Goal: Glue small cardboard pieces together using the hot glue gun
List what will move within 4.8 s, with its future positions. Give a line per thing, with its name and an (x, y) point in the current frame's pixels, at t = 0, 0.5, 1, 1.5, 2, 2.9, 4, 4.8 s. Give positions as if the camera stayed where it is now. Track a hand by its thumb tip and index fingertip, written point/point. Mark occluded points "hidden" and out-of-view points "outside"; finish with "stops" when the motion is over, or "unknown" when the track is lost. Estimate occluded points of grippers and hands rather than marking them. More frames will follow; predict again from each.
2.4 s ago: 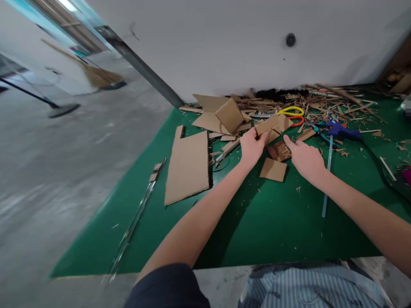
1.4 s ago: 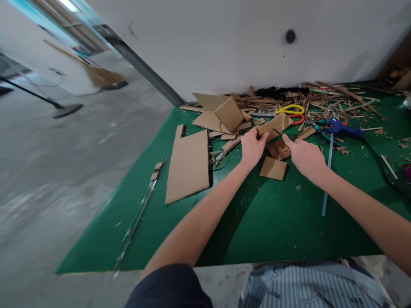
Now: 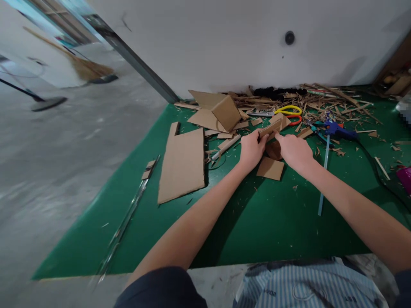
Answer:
cardboard piece with a square hole: (270, 130) (273, 129) (263, 123) (285, 137) (286, 138) (286, 141) (296, 139) (293, 140)
left hand: (267, 136)/(265, 141) (266, 135)/(262, 142) (262, 126)/(259, 119) (285, 135)/(284, 125) (287, 137)/(285, 131) (289, 137)/(288, 135) (294, 141)/(292, 138) (285, 141)/(288, 136)
right hand: (284, 144)/(277, 135) (296, 152)/(283, 136) (296, 146)/(296, 127) (290, 141)/(289, 136) (294, 143)/(297, 123) (293, 145)/(287, 142) (296, 144)/(300, 136) (297, 142)/(292, 132)

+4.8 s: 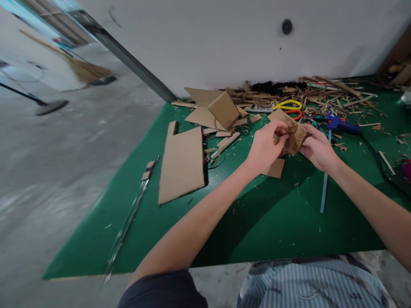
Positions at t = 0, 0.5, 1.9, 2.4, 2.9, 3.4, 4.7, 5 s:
cardboard piece with a square hole: (292, 136) (287, 128) (289, 129) (284, 130) (284, 133) (292, 125) (260, 110) (257, 129)
left hand: (284, 137)/(287, 132) (284, 136)/(282, 142) (283, 134)/(285, 136) (279, 134)/(280, 137) (268, 127)/(269, 128) (278, 130)/(280, 127) (261, 117)/(257, 115) (250, 129)/(247, 123)
right hand: (297, 137)/(291, 128) (294, 140)/(290, 131) (292, 138)/(294, 132) (287, 145)/(288, 135) (290, 144)/(289, 136) (299, 133)/(301, 128) (289, 144)/(289, 136) (301, 148)/(296, 145)

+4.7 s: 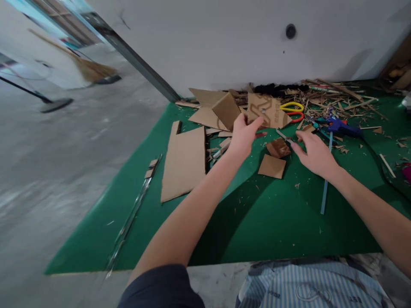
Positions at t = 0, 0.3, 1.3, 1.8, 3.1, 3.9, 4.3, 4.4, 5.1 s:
cardboard piece with a square hole: (264, 111) (260, 130) stops
metal utility knife: (286, 139) (288, 140) (306, 140) (295, 140) (242, 135) stops
small plain cardboard square: (272, 167) (272, 167) (272, 167) (272, 167) hidden (274, 148) (275, 151) stops
blue hot glue gun: (339, 127) (339, 127) (339, 127) (339, 127) (353, 109) (319, 145) (318, 146) stops
left hand: (264, 118)/(260, 116) (252, 130)/(250, 124) (286, 148)/(282, 137) (294, 148)/(291, 147) unknown
right hand: (291, 145)/(291, 137) (302, 149)/(298, 147) (300, 136)/(298, 137) (295, 151)/(286, 129) (342, 122)/(348, 111) (305, 155)/(306, 155) (305, 156)/(309, 156) stops

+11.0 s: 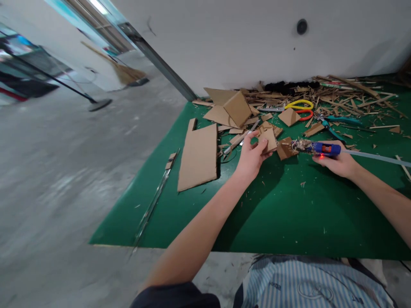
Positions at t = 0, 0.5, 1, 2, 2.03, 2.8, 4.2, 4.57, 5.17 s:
cardboard piece with a square hole: (267, 127) (267, 127) (267, 127) (267, 127) (267, 127) (267, 127) (267, 127) (268, 132) (248, 122)
small plain cardboard square: (268, 140) (270, 145) (276, 147) stops
blue hot glue gun: (325, 150) (329, 137) (325, 138) (316, 138) (316, 138) (315, 139) (316, 140) (321, 139) (324, 139)
left hand: (268, 139)/(261, 135) (276, 147)/(270, 140) (283, 149)/(277, 139) (283, 156)/(279, 135) (283, 157)/(280, 135) (281, 154)/(275, 133) (269, 142)/(267, 122) (268, 146)/(265, 139) (224, 124)/(229, 126)
right hand: (311, 158)/(317, 158) (313, 143)/(314, 145) (311, 145)/(315, 148) (305, 135)/(303, 141) (306, 135)/(303, 141) (305, 138)/(303, 143) (306, 137)/(304, 143) (310, 136)/(306, 143) (312, 136)/(307, 142)

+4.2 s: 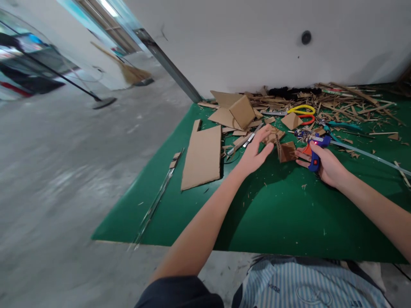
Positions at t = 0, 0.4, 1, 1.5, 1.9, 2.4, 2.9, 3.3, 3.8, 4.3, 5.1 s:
cardboard piece with a square hole: (274, 135) (272, 135) (254, 125) (236, 118) (244, 125) (266, 131) (270, 135) (271, 135) stops
blue hot glue gun: (318, 144) (322, 143) (325, 143) (324, 143) (324, 144) (317, 154) (314, 158) (312, 159) (312, 157) (315, 154) (318, 149)
left hand: (273, 144)/(270, 125) (271, 148)/(268, 142) (230, 127)/(234, 128) (224, 126)/(226, 129) (243, 130)/(240, 127) (257, 142)/(265, 136) (262, 144)/(271, 139) stops
right hand: (308, 141)/(306, 146) (311, 140)/(308, 147) (313, 140)/(309, 146) (313, 141)/(308, 147) (310, 145)/(306, 150) (299, 159)/(299, 169) (295, 165)/(299, 175) (293, 166)/(298, 175) (294, 163)/(299, 172) (295, 158)/(302, 169) (302, 150)/(306, 163)

